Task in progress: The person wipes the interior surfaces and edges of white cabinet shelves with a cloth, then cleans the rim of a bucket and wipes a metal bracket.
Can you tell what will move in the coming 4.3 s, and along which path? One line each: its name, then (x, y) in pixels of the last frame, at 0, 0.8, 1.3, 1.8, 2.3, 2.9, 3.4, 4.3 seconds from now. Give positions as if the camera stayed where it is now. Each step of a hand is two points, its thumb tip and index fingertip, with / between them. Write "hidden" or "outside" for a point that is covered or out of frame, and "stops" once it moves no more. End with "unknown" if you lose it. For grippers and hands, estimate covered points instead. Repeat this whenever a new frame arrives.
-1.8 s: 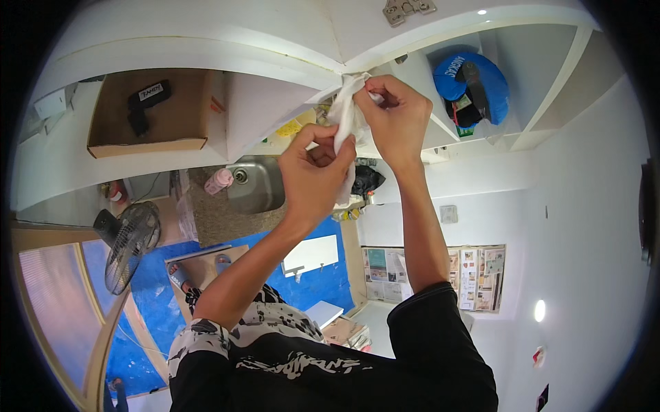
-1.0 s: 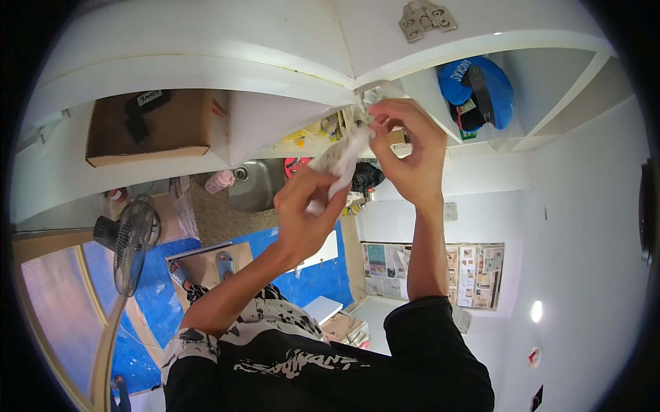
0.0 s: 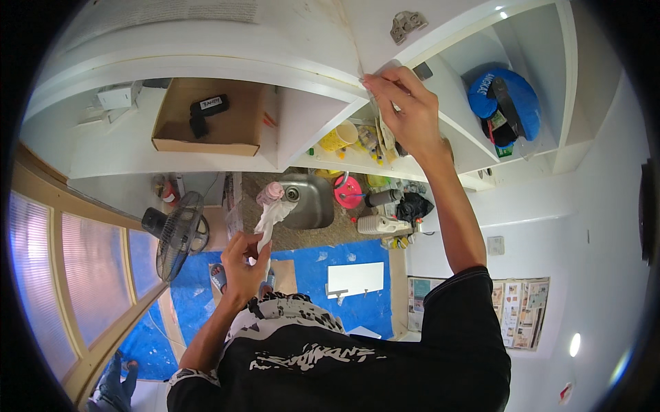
white cloth: (272, 215) (263, 228) (266, 238) (294, 244) (306, 258) (306, 250) (310, 250) (326, 237)
left hand: (268, 246)/(263, 238) (260, 253)/(255, 248) (263, 259)/(259, 258) (285, 263)/(281, 264) (298, 276)/(294, 274) (297, 266)/(292, 264) (302, 267)/(297, 265) (317, 252)/(310, 249)
right hand: (376, 91)/(372, 87) (382, 85)/(385, 84) (401, 75)/(404, 72) (396, 139)/(402, 141) (337, 78)/(356, 70) (379, 58)/(390, 59) (378, 63)/(381, 63) (361, 75)/(371, 73)

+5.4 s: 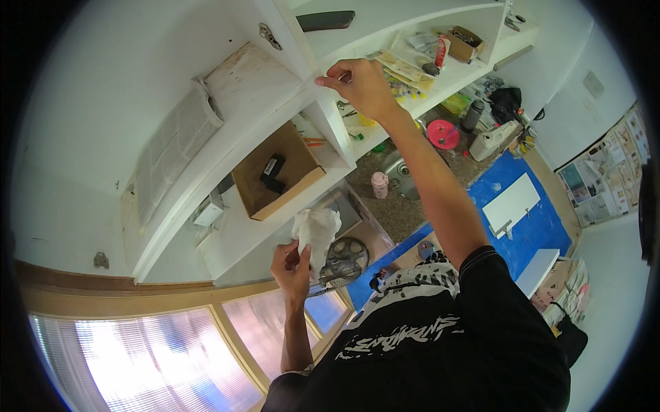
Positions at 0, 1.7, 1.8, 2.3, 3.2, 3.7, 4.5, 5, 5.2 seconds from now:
white cloth: (316, 231) (322, 233) (324, 233) (335, 242) (362, 265) (344, 241) (323, 220) (318, 217) (317, 218)
left hand: (306, 249)/(300, 245) (315, 250)/(309, 247) (317, 250)/(310, 248) (331, 260)/(322, 260) (362, 283)/(355, 285) (344, 257)/(338, 257) (321, 234)/(316, 232) (315, 230)/(310, 229) (314, 232)/(309, 230)
right hand: (323, 80)/(332, 78) (339, 68)/(346, 63) (341, 71)/(347, 65) (341, 72)/(340, 68) (334, 76)/(345, 72) (333, 72)/(347, 62) (343, 69)/(356, 65) (340, 70)/(359, 57) (344, 68)/(361, 57)

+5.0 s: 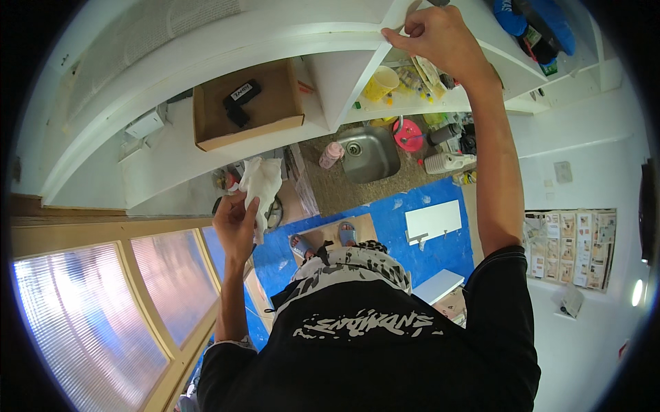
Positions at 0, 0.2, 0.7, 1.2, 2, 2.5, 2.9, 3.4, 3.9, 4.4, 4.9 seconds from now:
white cloth: (262, 185) (261, 187) (256, 191) (265, 228) (283, 260) (287, 262) (274, 278) (289, 303) (333, 277) (349, 252) (98, 220)
left hand: (256, 201)/(248, 198) (254, 203)/(247, 200) (246, 211)/(240, 205) (242, 251)/(241, 242) (273, 281)/(266, 279) (275, 284)/(270, 280) (263, 301)/(255, 302) (275, 340)/(248, 312) (293, 320)/(291, 279) (331, 277)/(326, 262) (105, 204)/(93, 203)
right hand: (389, 36)/(410, 36) (393, 37)/(412, 37) (404, 42)/(410, 42) (356, 60)/(350, 39) (337, 51)/(331, 36) (340, 48)/(340, 41) (354, 118)/(355, 114) (364, 210)/(356, 202) (365, 262)/(337, 242) (359, 227)/(331, 205) (379, 176)/(370, 163)

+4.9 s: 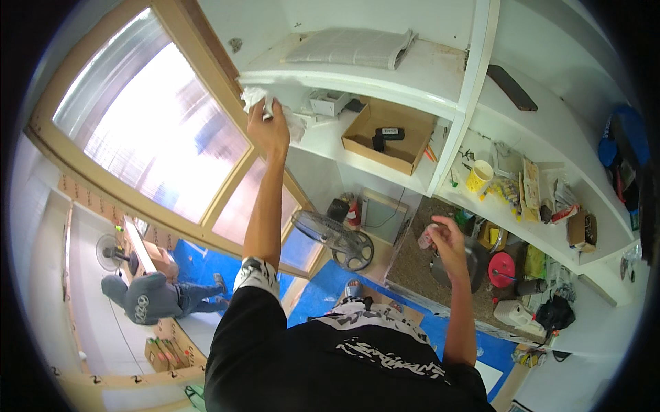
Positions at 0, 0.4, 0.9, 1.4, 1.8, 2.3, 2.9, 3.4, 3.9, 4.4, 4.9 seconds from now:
white cloth: (268, 107) (289, 84) (260, 77) (302, 80) (293, 96) (327, 85) (333, 94) (333, 99) (321, 91) (334, 104) (328, 93)
left hand: (278, 105)/(273, 100) (301, 92)/(310, 79) (277, 84)/(284, 74) (311, 91)/(324, 79) (297, 87)/(305, 78) (318, 88)/(329, 78) (322, 89)/(332, 79) (320, 91)/(329, 79) (315, 90)/(326, 79) (325, 93)/(333, 82) (324, 93)/(333, 81)
right hand: (431, 230)/(433, 220) (468, 228)/(475, 218) (464, 147)/(475, 134) (469, 63)/(503, 64) (465, 67)/(493, 56) (473, 63)/(499, 55) (474, 64)/(499, 53) (469, 64)/(496, 53) stops

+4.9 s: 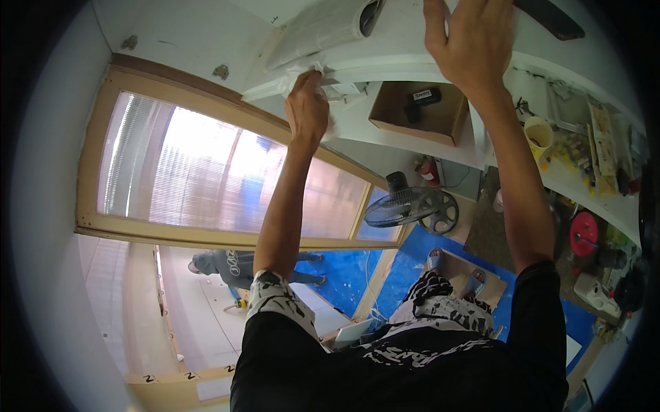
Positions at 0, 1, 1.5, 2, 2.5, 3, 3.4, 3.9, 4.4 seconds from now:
white cloth: (313, 88) (346, 100) (372, 102) (290, 88) (356, 101) (391, 98) (342, 69) (350, 102) (308, 77)
left hand: (309, 90)/(313, 71) (331, 83)/(340, 63) (348, 84)/(357, 66) (292, 91)/(296, 77) (337, 86)/(336, 68) (358, 84)/(359, 66) (347, 85)/(349, 66) (325, 85)/(329, 64) (335, 86)/(339, 67)

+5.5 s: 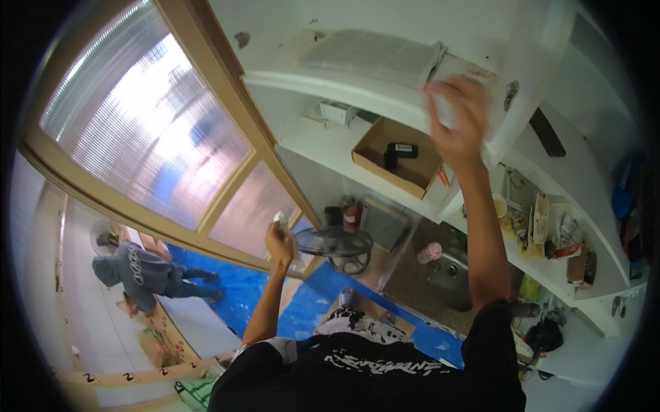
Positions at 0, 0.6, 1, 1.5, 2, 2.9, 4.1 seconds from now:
white cloth: (283, 227) (278, 270) (289, 256) (292, 210) (287, 218) (275, 216) (264, 229)
left hand: (284, 232)/(281, 220) (270, 265)/(272, 259) (281, 252)/(282, 244) (286, 203)/(292, 200) (281, 214)/(285, 210) (269, 213)/(274, 212) (259, 220)/(263, 219)
right hand: (433, 98)/(439, 87) (329, 83)/(335, 86) (322, 77)/(323, 76) (335, 82)/(337, 74) (335, 82)/(338, 70) (333, 84)/(340, 69) (336, 81)/(344, 75)

